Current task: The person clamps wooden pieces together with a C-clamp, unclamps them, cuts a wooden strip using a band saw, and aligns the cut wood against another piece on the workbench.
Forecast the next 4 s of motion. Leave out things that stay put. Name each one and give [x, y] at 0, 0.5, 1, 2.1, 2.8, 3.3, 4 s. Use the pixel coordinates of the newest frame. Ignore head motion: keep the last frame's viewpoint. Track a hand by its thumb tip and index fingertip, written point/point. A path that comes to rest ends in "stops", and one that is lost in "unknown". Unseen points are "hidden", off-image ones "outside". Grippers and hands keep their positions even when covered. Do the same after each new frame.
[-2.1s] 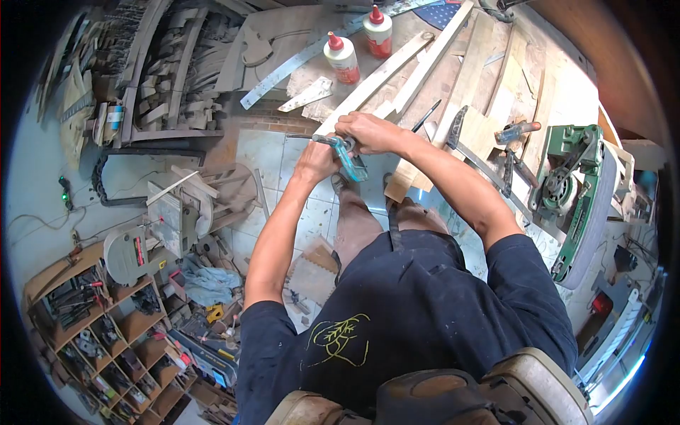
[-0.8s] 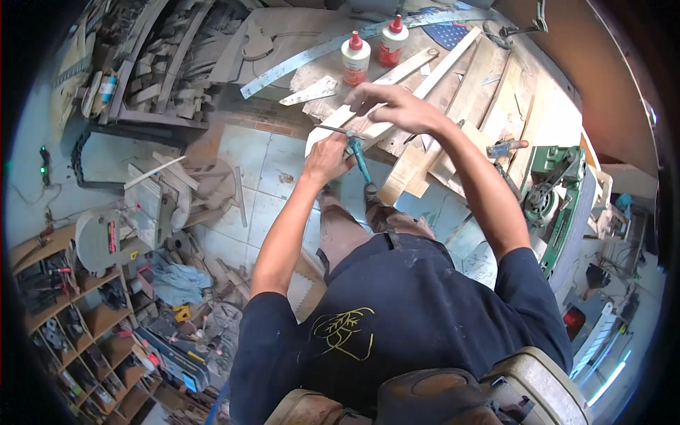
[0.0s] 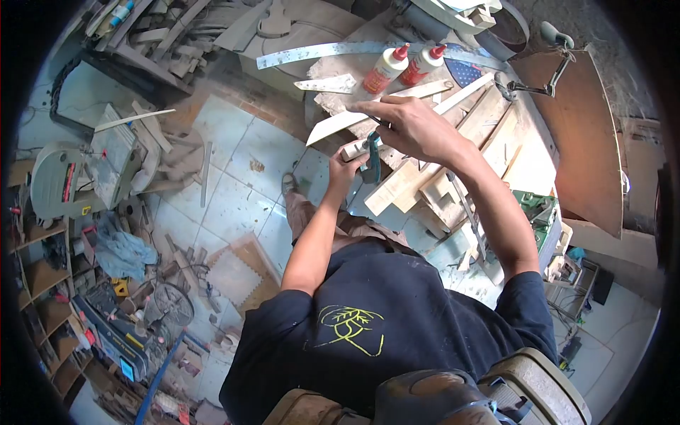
wooden neck blank with freshly glued heel block: [444, 106] [446, 105] [451, 104] [450, 106] [407, 106] stops
left hand: [367, 155]/[362, 143] [366, 154]/[362, 146] [366, 152]/[362, 147] [361, 152]/[353, 150] [396, 154]/[391, 169] [394, 154]/[388, 169] [389, 153]/[385, 163]
right hand: [382, 128]/[369, 112] [382, 130]/[380, 125] [384, 123]/[377, 121] [370, 112]/[380, 112] [373, 114]/[385, 118] [392, 114]/[371, 109] [367, 124]/[384, 118]

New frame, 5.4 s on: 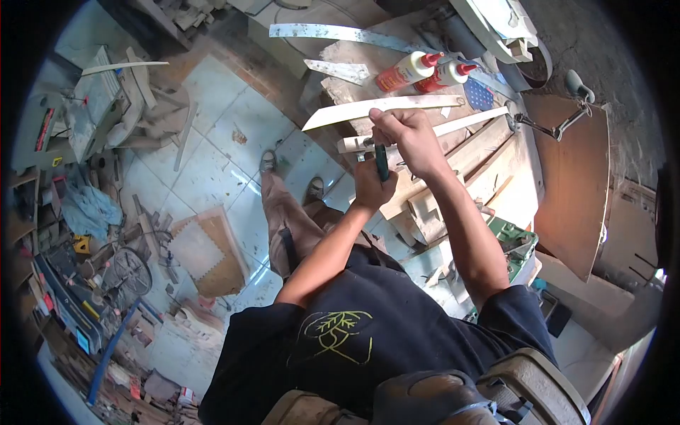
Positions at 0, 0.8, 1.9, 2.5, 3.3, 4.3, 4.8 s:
teal C-clamp: [381, 159] [381, 144] [373, 162] [317, 221] outside outside outside
wooden neck blank with freshly glued heel block: [444, 129] [493, 173] [486, 167] [475, 293] outside outside outside
left hand: [390, 171]/[384, 176] [384, 164]/[380, 154] [374, 161]/[368, 154] [288, 186]/[315, 192] outside outside unknown
right hand: [374, 115]/[387, 139] [446, 136]/[441, 137] [428, 132]/[431, 146] [442, 175]/[442, 173] [484, 285]/[483, 268] [465, 328]/[465, 305] [478, 321]/[484, 299]

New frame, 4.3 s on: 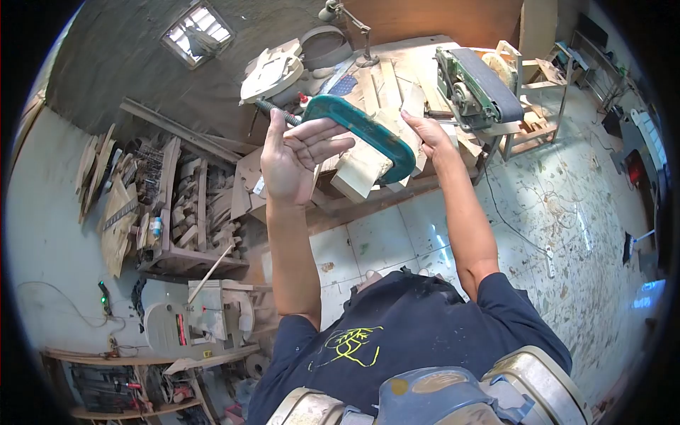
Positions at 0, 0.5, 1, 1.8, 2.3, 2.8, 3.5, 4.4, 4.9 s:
teal C-clamp: [361, 127] [301, 142] [278, 163] [410, 193] [445, 216] [441, 229] [473, 242] [475, 318] [463, 291]
wooden neck blank with freshly glued heel block: [402, 119] [363, 117] [376, 96] [537, 156] [554, 171] [539, 181] [566, 287] [576, 285] [574, 280]
left hand: [270, 113]/[334, 123] [215, 140]/[274, 141] [226, 146]/[265, 146] [390, 167]/[398, 173] [431, 197]/[436, 202] [427, 217]/[431, 217] [449, 221]/[451, 222] [401, 125]/[396, 116] [415, 126]/[409, 127]
right hand: [400, 111]/[394, 113] [380, 103]/[378, 99] [411, 67]/[415, 63] [569, 128]/[584, 127] [579, 149]/[578, 147] [574, 154]/[564, 149] [602, 303]/[600, 299] [564, 299]/[560, 304] [559, 290]/[554, 297]

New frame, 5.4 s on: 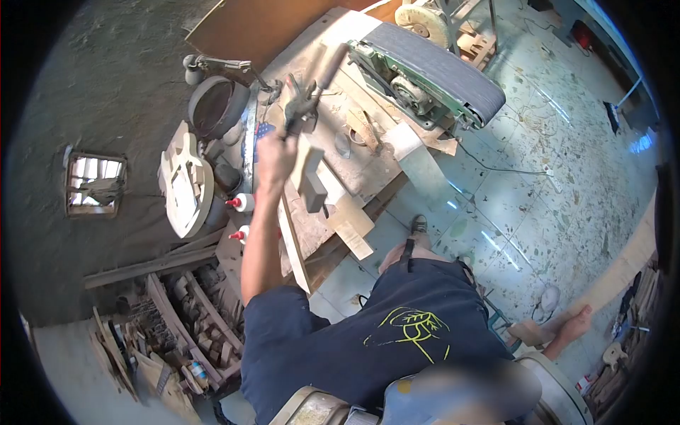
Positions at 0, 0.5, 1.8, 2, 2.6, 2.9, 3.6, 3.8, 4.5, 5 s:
teal C-clamp: [495, 317] [520, 330] [553, 343] [547, 343] [589, 312] [601, 300] [600, 271] [596, 268] [584, 269] [583, 267]
wooden neck blank with freshly glued heel block: [600, 289] [606, 307] [643, 292] [639, 292] [642, 281] [645, 264] [637, 239] [629, 236] [608, 236] [608, 228]
wooden neck blank with bar clamp and spring clamp: [303, 138] [410, 322] [639, 190] [642, 185] [646, 193] [648, 199] [629, 205] [622, 209] [598, 214] [592, 212]
left hand: [301, 128]/[294, 138] [162, 266]/[206, 309] [635, 166]/[626, 167] [638, 166]/[629, 164] [644, 169]/[641, 171] [644, 188]/[640, 186] [616, 214]/[617, 212] [608, 226]/[609, 223] [588, 240]/[588, 238] [583, 240]/[581, 236]
right hand: [587, 308]/[584, 307] [591, 310]/[589, 307] [609, 313]/[603, 316] [605, 314]/[599, 315] [623, 294]/[618, 296] [628, 279]/[624, 281] [623, 251]/[618, 254] [618, 245]/[613, 248] [605, 238]/[600, 243] [600, 237]/[599, 242]

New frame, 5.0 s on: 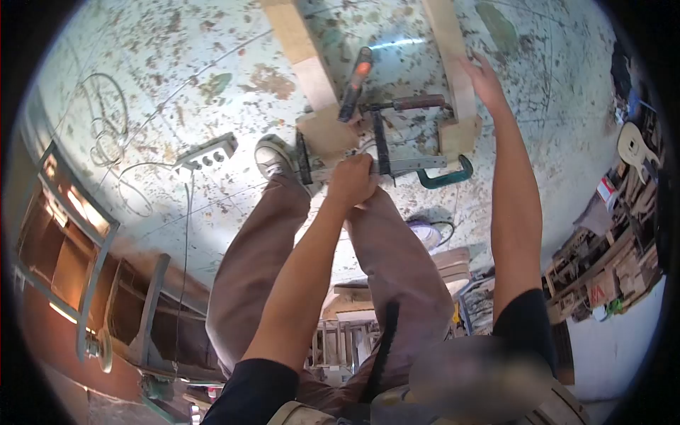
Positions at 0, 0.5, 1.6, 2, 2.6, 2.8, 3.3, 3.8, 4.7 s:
wooden neck blank with bar clamp and spring clamp: [322, 106] [224, 204] hidden hidden hidden hidden hidden hidden hidden
left hand: [378, 175]/[369, 160] [215, 333]/[205, 315] [326, 379]/[330, 375] [302, 387]/[306, 383] [294, 384]/[297, 381] [293, 380]/[296, 377] [279, 389]/[281, 386] [293, 382]/[294, 380] [308, 375]/[309, 373]
right hand: [460, 57]/[471, 52] [463, 263]/[478, 233] [208, 404]/[209, 400] [190, 370]/[189, 367] [207, 386]/[208, 384] [220, 399]/[221, 397] [220, 385]/[222, 381] [222, 368]/[220, 366] [245, 379]/[243, 378]

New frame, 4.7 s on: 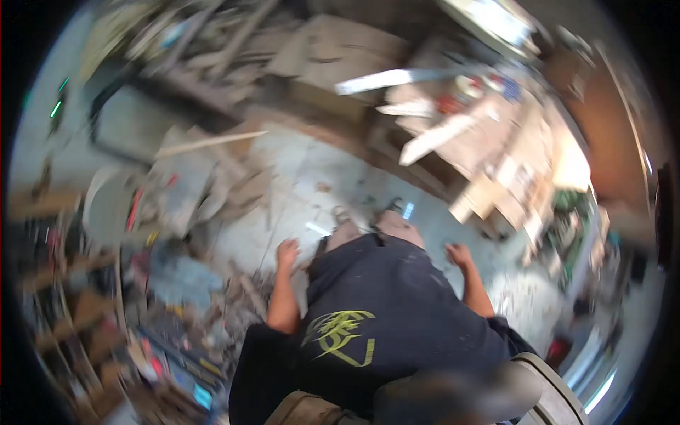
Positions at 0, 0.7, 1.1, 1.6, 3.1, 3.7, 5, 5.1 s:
wooden neck blank with stepped end: [508, 167] [508, 167] [505, 170] [519, 176] [511, 178] stops
left hand: [297, 240]/[297, 241] [300, 208]/[299, 210] [306, 210]/[303, 212] [321, 209]/[318, 212] [337, 205]/[331, 208] [341, 198]/[335, 202] [372, 178]/[365, 180] [373, 179]/[366, 179]
right hand: [445, 245]/[449, 253] [466, 215]/[463, 218] [464, 211]/[458, 209] [489, 222]/[478, 212] [474, 230]/[468, 227] [475, 215]/[468, 220] [499, 211]/[498, 210] [507, 217]/[509, 217]

